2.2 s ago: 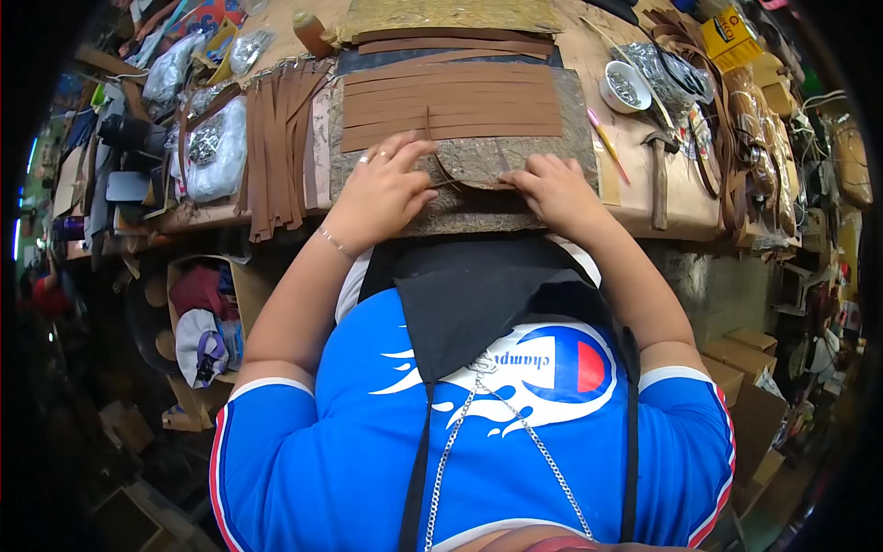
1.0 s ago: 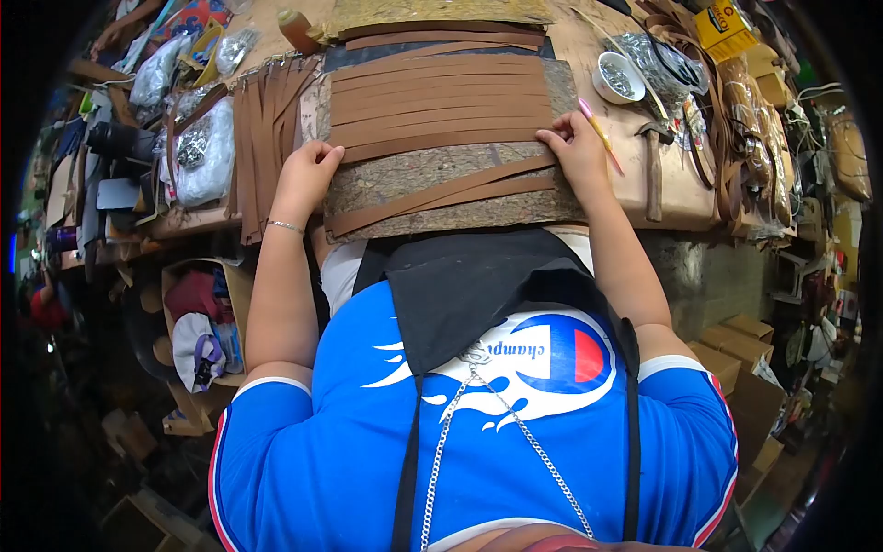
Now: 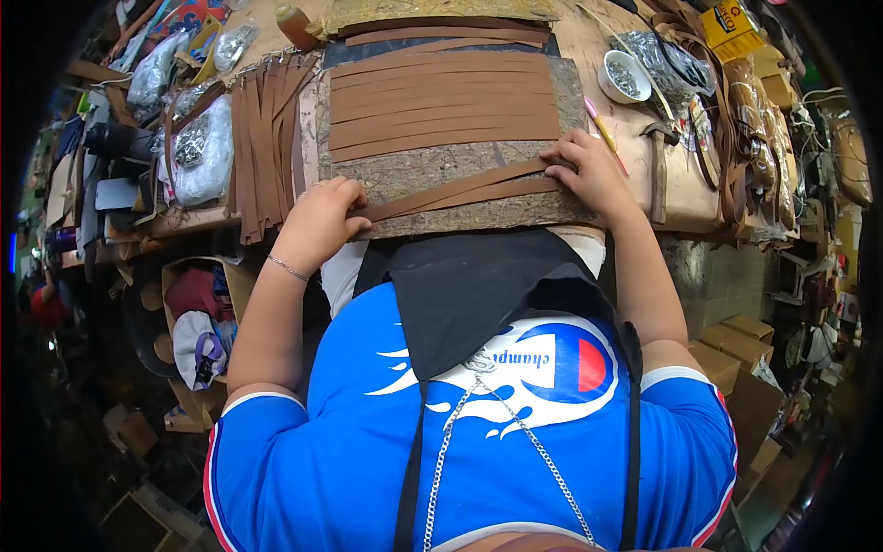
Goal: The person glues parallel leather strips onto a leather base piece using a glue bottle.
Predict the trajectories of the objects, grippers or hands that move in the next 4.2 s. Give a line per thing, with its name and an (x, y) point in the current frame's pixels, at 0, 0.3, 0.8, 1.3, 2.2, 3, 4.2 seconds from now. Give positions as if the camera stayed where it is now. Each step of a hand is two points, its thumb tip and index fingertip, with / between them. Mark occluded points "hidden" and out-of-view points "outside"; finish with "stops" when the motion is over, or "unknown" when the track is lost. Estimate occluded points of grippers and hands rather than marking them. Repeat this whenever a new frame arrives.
brown leather strip: (450, 188) (450, 177) (448, 148) stops
brown leather strip: (461, 196) (461, 196) (461, 196) (461, 196) (453, 171) (444, 165) (447, 167)
brown leather strip: hidden hidden hidden hidden hidden (434, 50) (407, 39)
left hand: (365, 221)/(354, 205) (357, 207)/(349, 200) (350, 165)/(340, 162) (346, 162)/(331, 153) (344, 190)/(336, 182) (341, 179)/(333, 175) (369, 104)/(354, 104)
right hand: (552, 173)/(551, 160) (550, 170)/(552, 154) (557, 142)/(562, 137) (558, 140)/(568, 134) (561, 165)/(562, 157) (566, 150)/(568, 141) (464, 49)/(462, 34)

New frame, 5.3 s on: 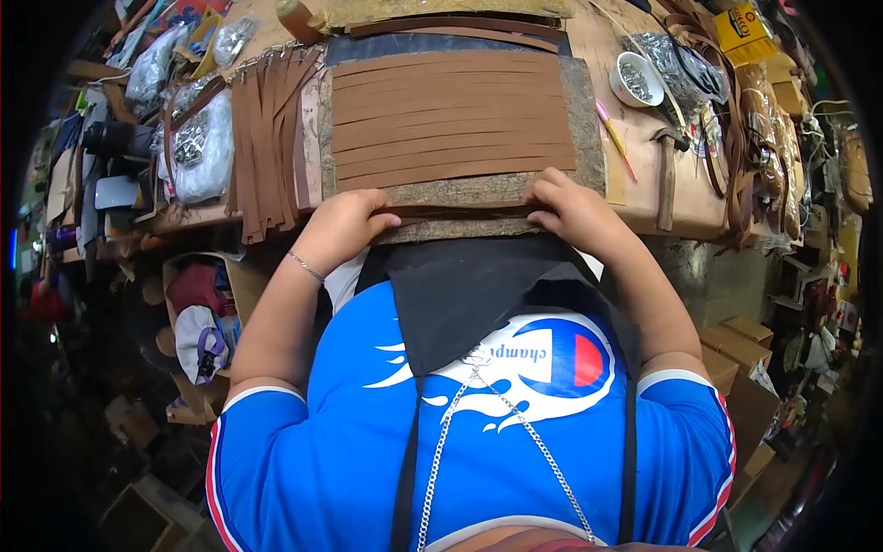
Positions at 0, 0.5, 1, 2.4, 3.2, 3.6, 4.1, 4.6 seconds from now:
brown leather strip: (459, 210) (456, 189) stops
brown leather strip: (459, 217) (447, 208) (447, 208) (444, 211) (458, 198) stops
brown leather strip: (453, 22) (453, 22) (453, 22) (453, 22) (453, 22) (453, 22) (424, 22) (428, 78)
left hand: (396, 228)/(381, 220) (357, 205)/(348, 198) (349, 196)/(337, 186) (343, 236)/(337, 222) (347, 216)/(336, 208) (346, 212)/(334, 205) (343, 185)/(332, 185) (407, 76)/(416, 31)
right hand: (537, 219)/(535, 203) (561, 184)/(570, 175) (565, 175)/(584, 177) (538, 207)/(538, 198) (569, 187)/(585, 182) (567, 175)/(585, 174) (507, 32)/(506, 23) (464, 94)/(466, 76)

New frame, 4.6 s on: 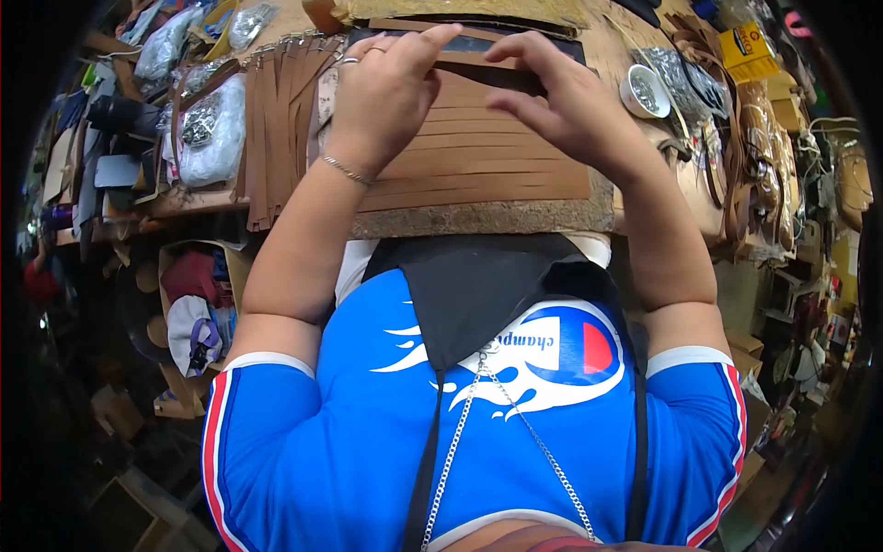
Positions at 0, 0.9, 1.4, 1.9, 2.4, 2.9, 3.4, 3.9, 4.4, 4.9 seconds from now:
brown leather strip: (472, 70) (470, 207) stops
brown leather strip: (462, 30) (462, 30) (462, 30) (462, 30) (450, 30) (463, 117) (467, 226) (462, 225) (476, 225) (470, 224)
left hand: (443, 69)/(461, 26) (366, 213)/(368, 214) (367, 215)/(352, 226) (365, 209)/(338, 224) (347, 199)/(326, 205) (443, 132)/(453, 99) (384, 230)/(363, 231) (354, 225)/(327, 218) (371, 240)/(340, 217) (368, 240)/(340, 215)
right hand: (505, 89)/(506, 73) (575, 205)/(584, 198) (579, 203)/(586, 200) (583, 202)/(591, 198) (525, 42)/(525, 34) (508, 107)/(504, 110) (547, 227)/(550, 220) (556, 223)/(562, 212) (594, 227)/(599, 221) (581, 231)/(583, 222)

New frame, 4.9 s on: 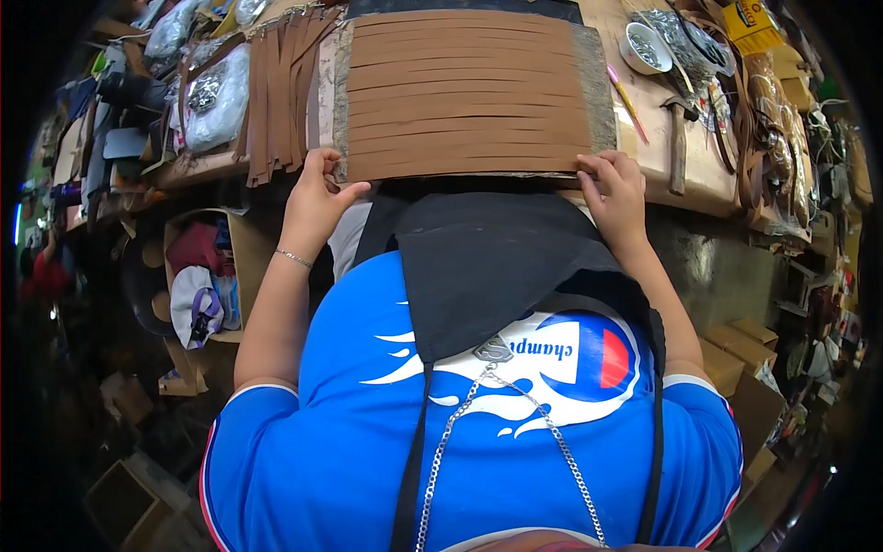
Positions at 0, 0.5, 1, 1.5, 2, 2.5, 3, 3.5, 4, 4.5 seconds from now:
mottled work board: (473, 91) (476, 92) (488, 67) (489, 43) (488, 48) stops
glue squeeze bottle: outside outside outside outside outside outside (450, 46) (470, 138) (471, 161) (486, 145)
brown leather strip: (466, 166) (392, 50) stops
left hand: (362, 186)/(335, 162) (331, 149)/(334, 136) (320, 66)/(328, 50) outside outside outside outside (417, 8)/(463, 55) (390, 24)/(449, 93) (289, 56)/(308, 87)
right hand: (584, 174)/(586, 164) (608, 82)/(613, 68) (639, 91)/(638, 79) (557, 131)/(551, 122) (556, 156)/(539, 152) (535, 67)/(525, 59) (467, 83)/(451, 43) (496, 186)/(442, 143) (498, 209)/(450, 155) (520, 190)/(471, 139)

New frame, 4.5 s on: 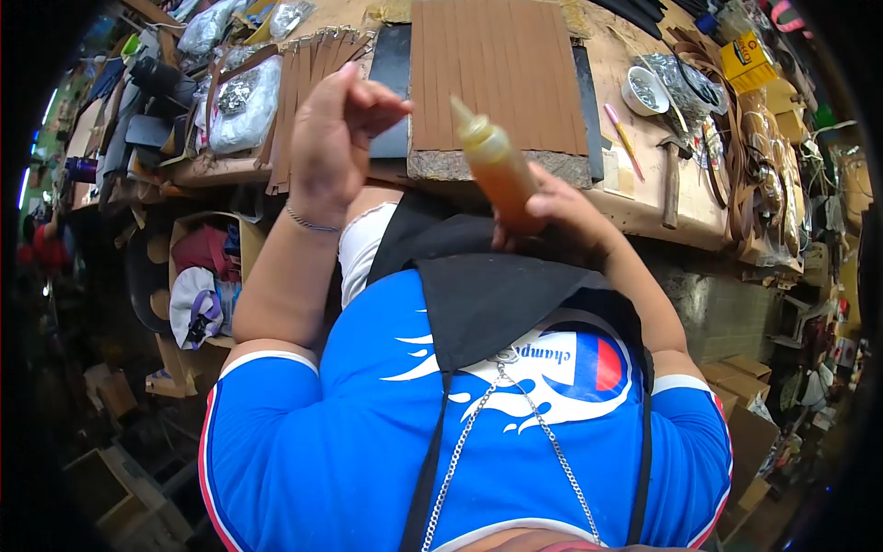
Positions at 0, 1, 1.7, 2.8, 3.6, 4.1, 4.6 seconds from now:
mottled work board: (497, 86) (485, 97) stops
glue squeeze bottle: (501, 172) (529, 97) (462, 89) (452, 115) (455, 121) (460, 115) (464, 101)
left hand: (341, 71)/(356, 102) (383, 152)/(385, 140) (368, 96)/(378, 80) (372, 97)/(388, 81) stops
right hand: (531, 210)/(488, 167) (540, 98)/(546, 80) (465, 83)/(476, 69) (455, 105)/(462, 92) (459, 115)/(465, 98) (465, 109)/(472, 92) (467, 99)/(476, 82)

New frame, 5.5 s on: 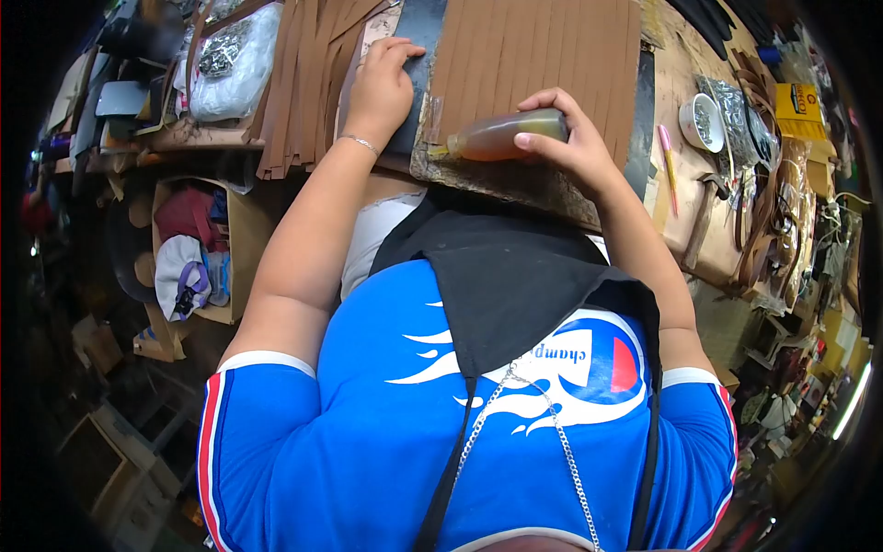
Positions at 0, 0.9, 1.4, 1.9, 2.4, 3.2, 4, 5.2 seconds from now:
glue squeeze bottle: (506, 137) (747, 227) (648, 124) (594, 105) (583, 104) (519, 97) (515, 116) (523, 128)
small black spreader piece: hidden hidden (402, 118) (413, 130) (414, 129) (404, 76) stops
left hand: (398, 66)/(418, 49) (652, 165)/(653, 159) (400, 115)/(389, 103) (411, 126)/(403, 120) (410, 126)/(402, 119) (404, 81)/(401, 62) stops
right hand: (522, 136)/(528, 105) (761, 251)/(751, 224) (685, 144)/(670, 122) (632, 113)/(617, 94) (626, 112)/(610, 95) (527, 99)/(541, 74) (526, 119)/(535, 94) (532, 131)/(542, 101)

